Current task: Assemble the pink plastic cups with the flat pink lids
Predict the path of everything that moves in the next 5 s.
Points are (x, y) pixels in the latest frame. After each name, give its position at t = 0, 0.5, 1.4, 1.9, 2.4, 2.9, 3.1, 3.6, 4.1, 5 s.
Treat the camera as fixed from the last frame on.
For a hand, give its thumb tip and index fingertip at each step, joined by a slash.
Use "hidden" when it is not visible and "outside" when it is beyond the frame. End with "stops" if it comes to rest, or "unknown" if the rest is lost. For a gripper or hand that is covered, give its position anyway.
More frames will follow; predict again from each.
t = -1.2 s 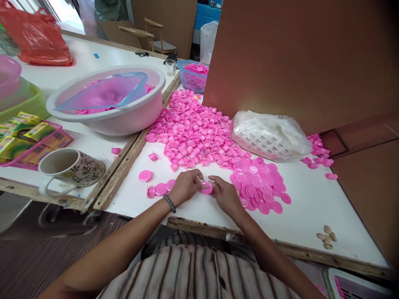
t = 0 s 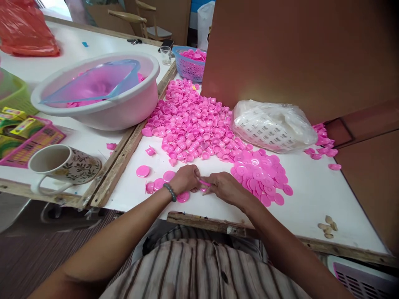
pink cup with lid: (204, 185) (200, 185) (180, 173) (180, 173) (181, 182) hidden hidden hidden (172, 176) (172, 176)
left hand: (200, 187)/(199, 179) (203, 187)/(199, 178) (164, 161)/(163, 153) (145, 163)/(154, 162) (165, 181)/(184, 171) (181, 183)/(183, 186) (179, 178)/(182, 181) (185, 178)/(182, 176) (211, 176)/(212, 179) (221, 180)/(221, 175)
right hand: (204, 190)/(202, 189) (204, 187)/(197, 183) (175, 155)/(174, 156) (196, 167)/(189, 166) (205, 180)/(200, 180) (220, 176)/(216, 175) (229, 160)/(226, 161) (237, 166)/(235, 170) (226, 170)/(222, 170) (245, 181)/(242, 186)

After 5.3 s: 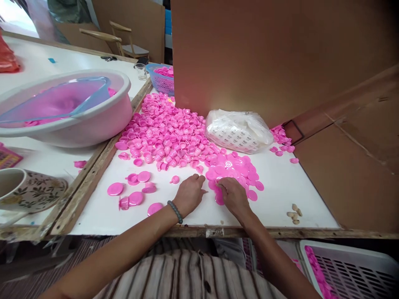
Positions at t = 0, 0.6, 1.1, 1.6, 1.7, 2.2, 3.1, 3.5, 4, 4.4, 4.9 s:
pink plastic cup: hidden (206, 188) (193, 186) (190, 185) (193, 187) (193, 194) (193, 204) (194, 201) (193, 205) hidden hidden
flat pink lid: hidden (218, 195) (196, 186) (193, 185) (196, 187) (195, 193) (194, 202) (195, 200) (195, 202) (173, 200) (157, 198)
pink plastic cup: (175, 179) (175, 179) (175, 179) (175, 179) (175, 179) (175, 179) (175, 179) (175, 179) (175, 179) (175, 179) (183, 186)
left hand: (205, 191)/(205, 184) (205, 191)/(205, 188) (193, 191)/(194, 183) (191, 191)/(193, 178) (193, 191)/(192, 179) (195, 194)/(190, 191) (195, 197)/(189, 193) (194, 198)/(188, 191) (196, 203)/(189, 195) (176, 197)/(172, 197) (159, 190)/(159, 188)
right hand: (222, 184)/(218, 189) (225, 190)/(221, 195) (204, 187)/(200, 193) (201, 188)/(196, 192) (200, 186)/(197, 190) (200, 195)/(193, 189) (190, 206)/(191, 199) (190, 204)/(195, 201) (198, 205)/(195, 205) (208, 191)/(206, 188) (177, 181)/(174, 184)

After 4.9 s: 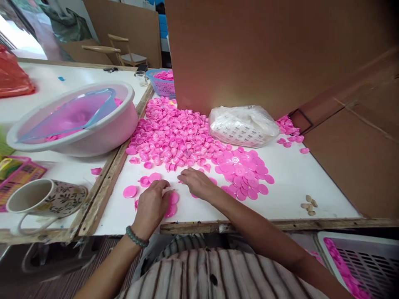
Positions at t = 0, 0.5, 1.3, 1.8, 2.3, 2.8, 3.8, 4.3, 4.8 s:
pink plastic cup: (193, 184) (201, 191) (196, 191) (197, 192) (198, 196) (201, 194) hidden hidden hidden
flat pink lid: hidden (210, 190) (191, 189) (196, 193) (196, 193) (199, 190) (183, 190) (177, 189) (177, 189)
left hand: (170, 190)/(170, 188) (200, 196)/(200, 191) (193, 193)/(196, 179) (196, 195)/(199, 186) (196, 194)/(194, 187) (198, 194)/(195, 188) (178, 186)/(178, 186) (204, 190)/(202, 187) (199, 187)/(200, 186)
right hand: (186, 180)/(183, 183) (214, 190)/(211, 187) (205, 192)/(201, 196) (201, 188)/(200, 193) (198, 197)/(200, 197) (197, 199)/(203, 190) (209, 188)/(208, 188) (220, 187)/(215, 189) (205, 174)/(200, 177)

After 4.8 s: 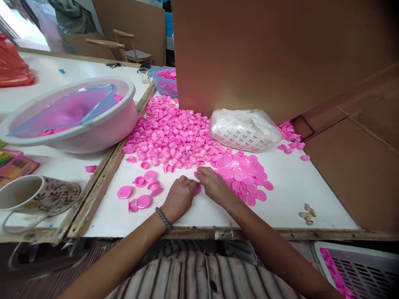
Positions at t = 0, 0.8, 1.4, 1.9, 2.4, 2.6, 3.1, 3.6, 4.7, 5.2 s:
flat pink lid: (196, 189) (190, 188) (193, 188) (195, 188) (194, 194) (193, 196) (193, 196) (187, 196) (169, 189) (169, 189)
flat pink lid: hidden hidden hidden hidden hidden (214, 183) (214, 183) (215, 182) (202, 184) (198, 185)
left hand: (196, 191)/(197, 190) (192, 191)/(193, 176) (192, 191)/(194, 181) (192, 190)/(191, 185) (195, 194)/(193, 185) (191, 194)/(190, 186) (193, 197)/(190, 189) (189, 195)/(186, 190) (198, 185)/(201, 179) (196, 189)/(200, 176)
right hand: (202, 178)/(198, 180) (200, 188)/(193, 189) (200, 186)/(195, 184) (195, 192)/(192, 190) (194, 198)/(195, 197) (193, 194)/(197, 200) (193, 203)/(190, 195) (203, 194)/(203, 187) (208, 182)/(204, 186) (207, 187)/(201, 193)

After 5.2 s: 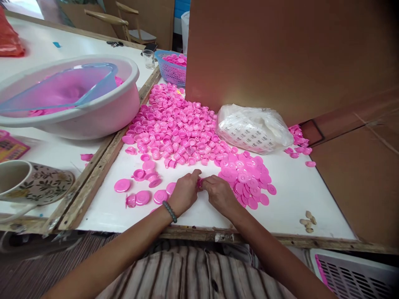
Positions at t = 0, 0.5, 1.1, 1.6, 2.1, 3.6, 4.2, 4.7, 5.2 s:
flat pink lid: (200, 184) (202, 190) (200, 189) (203, 193) (201, 197) hidden hidden hidden hidden
left hand: (198, 187)/(202, 174) (200, 188)/(199, 183) (198, 188)/(196, 181) (198, 196)/(198, 187) (204, 193)/(197, 185) (197, 190)/(197, 177) (195, 190)/(197, 178) (196, 190)/(198, 179) (201, 192)/(199, 185)
right hand: (209, 186)/(202, 191) (208, 184)/(204, 178) (200, 193)/(201, 188) (202, 198)/(204, 197) (202, 199)/(203, 197) (207, 185)/(202, 191) (205, 190)/(198, 194) (205, 183)/(202, 188) (205, 193)/(201, 192)

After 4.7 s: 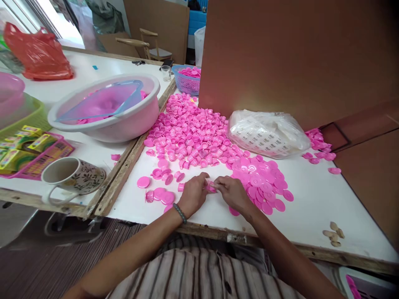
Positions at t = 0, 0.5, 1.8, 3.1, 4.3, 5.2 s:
flat pink lid: (211, 187) (215, 192) (218, 196) hidden hidden hidden
flat pink lid: (234, 210) (234, 210) (234, 210) (234, 210) (216, 192) (216, 185)
left hand: (208, 190)/(211, 181) (213, 193)/(211, 186) (218, 198)/(214, 190) (167, 178)/(163, 178) (217, 194)/(214, 185) (215, 190)/(216, 179)
right hand: (217, 184)/(214, 189) (217, 194)/(213, 193) (221, 200)/(216, 193) (208, 168)/(206, 169) (227, 188)/(224, 190) (224, 185)/(220, 193)

